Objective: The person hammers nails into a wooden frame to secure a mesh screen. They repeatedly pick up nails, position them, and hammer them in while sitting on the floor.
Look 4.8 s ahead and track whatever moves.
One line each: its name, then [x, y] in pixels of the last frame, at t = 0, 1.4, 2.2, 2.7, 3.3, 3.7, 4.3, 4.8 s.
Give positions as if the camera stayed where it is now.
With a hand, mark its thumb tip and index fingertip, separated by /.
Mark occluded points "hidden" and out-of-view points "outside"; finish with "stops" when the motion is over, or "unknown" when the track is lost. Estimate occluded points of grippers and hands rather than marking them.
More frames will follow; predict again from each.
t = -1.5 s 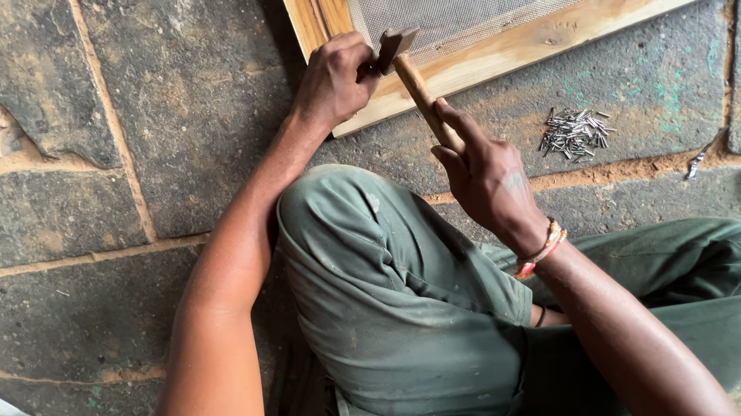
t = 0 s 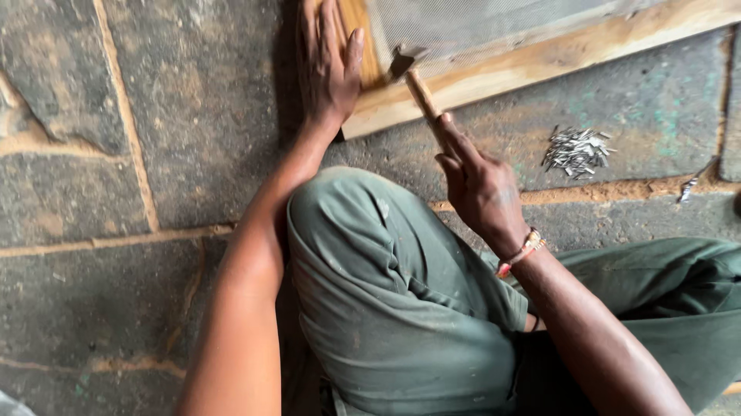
wooden-handled hammer: [433, 113] [441, 107] [491, 150] [464, 79] [474, 110] [463, 223] [429, 209] [429, 209]
wooden frame with mesh screen: [498, 35] [498, 35] [498, 35] [498, 35] [498, 35] [498, 35] outside outside
orange-handled scissors: hidden hidden outside outside outside [698, 299] stops
left hand: [359, 34]/outside [362, 28]/outside outside unknown
right hand: [448, 155]/[454, 115] [453, 156]/[458, 112] [477, 181]/[487, 166] [487, 124]/[491, 125] [466, 134]/[478, 134] [452, 169]/[476, 164] outside outside

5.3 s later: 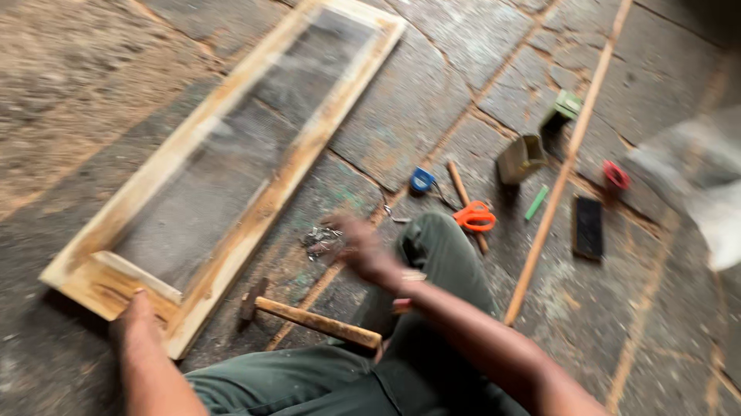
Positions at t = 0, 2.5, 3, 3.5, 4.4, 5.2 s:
wooden frame with mesh screen: [245, 156] [233, 152] [276, 156] [319, 167] [181, 220] [173, 208]
left hand: [145, 284]/[142, 308] [51, 274]/[57, 292] [40, 252]/[79, 279] [145, 281]/[178, 302] [123, 415]/[132, 403] [182, 319]/[188, 326]
right hand: [328, 252]/[318, 243] [249, 290]/[263, 261] [315, 255]/[321, 249] [389, 270]/[393, 250] [286, 205]/[279, 205] [309, 218]/[307, 202]

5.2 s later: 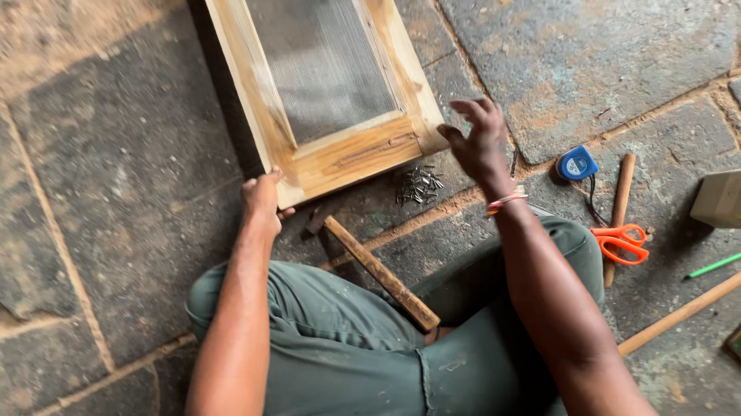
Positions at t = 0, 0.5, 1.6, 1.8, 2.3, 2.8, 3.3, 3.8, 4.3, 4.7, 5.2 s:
wooden frame with mesh screen: [315, 52] [321, 64] [308, 59] [308, 59] [308, 59] [308, 59] [313, 55] [315, 57] [319, 66] [309, 57] [300, 31]
small metal nail: hidden hidden hidden hidden hidden [390, 185] [346, 169] [307, 154] [271, 140] hidden hidden
left hand: [279, 166]/[280, 174] [277, 155]/[242, 154] [320, 152]/[313, 153] [319, 153]/[312, 154] [321, 152]/[314, 155] [375, 185]/[385, 177] [280, 151]/[282, 153] [267, 157]/[269, 161] [281, 136]/[276, 137] [279, 148]/[271, 140] [282, 145]/[271, 135]
right hand: [436, 133]/[445, 114] [439, 148]/[438, 149] [433, 162]/[438, 169] [435, 162]/[438, 169] [433, 163]/[438, 170] [396, 187]/[399, 188] [409, 145]/[432, 130] [411, 160]/[425, 156] [414, 163]/[430, 152] [366, 173]/[371, 116] [366, 171]/[370, 119]

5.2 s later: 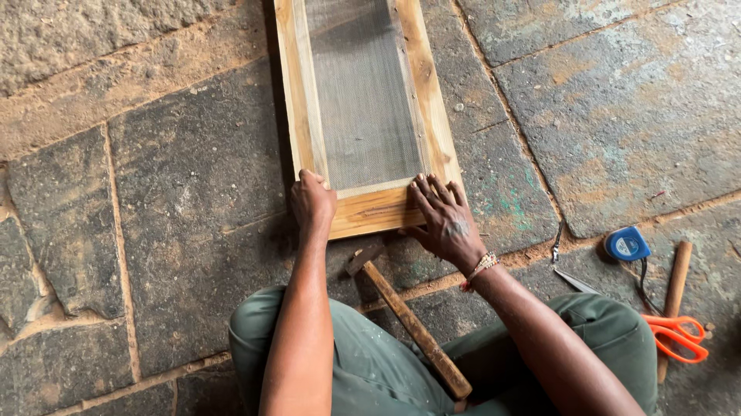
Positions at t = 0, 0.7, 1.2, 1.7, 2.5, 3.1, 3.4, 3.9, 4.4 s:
wooden-handled hammer: [409, 321] [409, 321] [409, 321] [409, 321] [414, 319] [488, 217] [459, 190] [457, 182] [462, 193]
wooden frame with mesh screen: [359, 87] [365, 102] [361, 136] [357, 155] stops
left hand: [326, 191]/[318, 180] [334, 172]/[328, 165] [410, 176]/[405, 180] [404, 180]/[399, 184] [403, 182]/[399, 187] [395, 184]/[394, 190] [396, 184]/[393, 187] [400, 186]/[395, 188] [394, 185]/[390, 176]
right hand: [403, 231]/[414, 182] [409, 229]/[415, 181] [404, 232]/[413, 184] [404, 235]/[412, 188] [397, 302]/[408, 280] [483, 245]/[481, 217] [456, 202]/[449, 175] [458, 190]/[444, 172] [460, 201]/[450, 174]

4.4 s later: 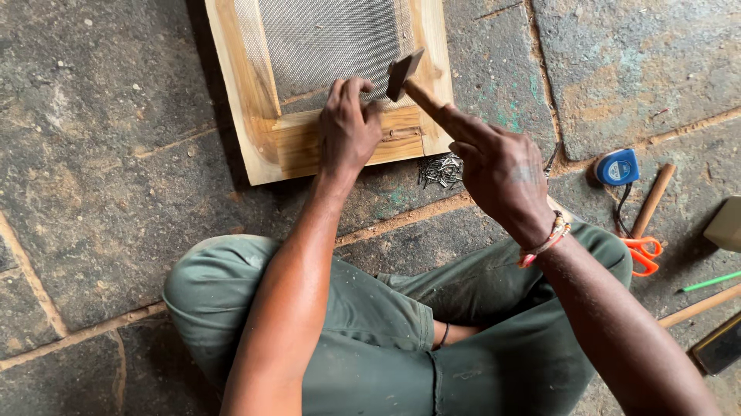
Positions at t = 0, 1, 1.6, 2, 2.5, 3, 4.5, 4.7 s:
wooden-handled hammer: [457, 125] [453, 112] [456, 83] [452, 98] [462, 122] [458, 125] [522, 125] [531, 126]
left hand: [372, 104]/[369, 91] [368, 109]/[365, 88] [368, 107]/[364, 86] [365, 107]/[363, 83] [363, 104]/[361, 84] [362, 104]/[360, 82] [406, 140]/[422, 128] [409, 135]/[423, 125]
right hand: [459, 139]/[453, 102] [456, 139]/[448, 113] [461, 101]/[448, 83] [462, 88]/[441, 75] [466, 116]/[448, 98] [465, 121]/[445, 98] [512, 109]/[527, 80] [520, 109]/[535, 79]

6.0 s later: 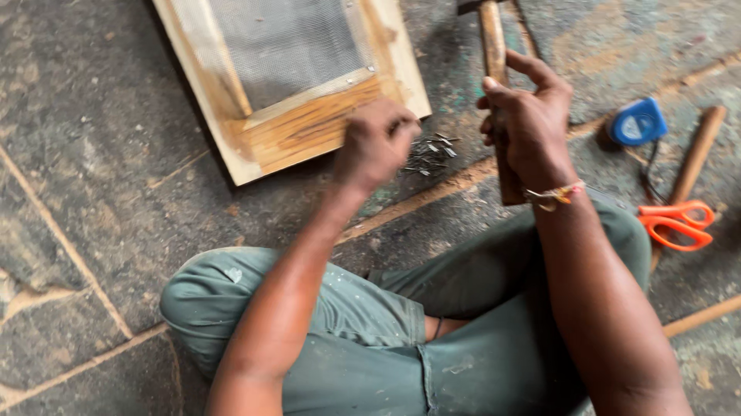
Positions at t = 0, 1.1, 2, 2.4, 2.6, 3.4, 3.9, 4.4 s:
wooden-handled hammer: [498, 92] [488, 93] [415, 94] [393, 79] [383, 59] [382, 96] [393, 98] [391, 101]
small metal nail: [410, 124] [304, 80] [301, 76] hidden hidden hidden [317, 71] [317, 71]
left hand: [402, 116]/[405, 116] [301, 80]/[310, 74] [317, 85]/[303, 61] [319, 85]/[296, 66] [317, 86]/[297, 66] [317, 83]/[300, 75] [274, 61]/[223, 45] [259, 82]/[242, 94]
right hand: [487, 79]/[499, 48] [477, 87]/[487, 56] [418, 116]/[417, 81] [387, 80]/[376, 57] [381, 69]/[368, 46] [386, 100]/[366, 76] [405, 116]/[389, 84] [405, 116]/[393, 83]

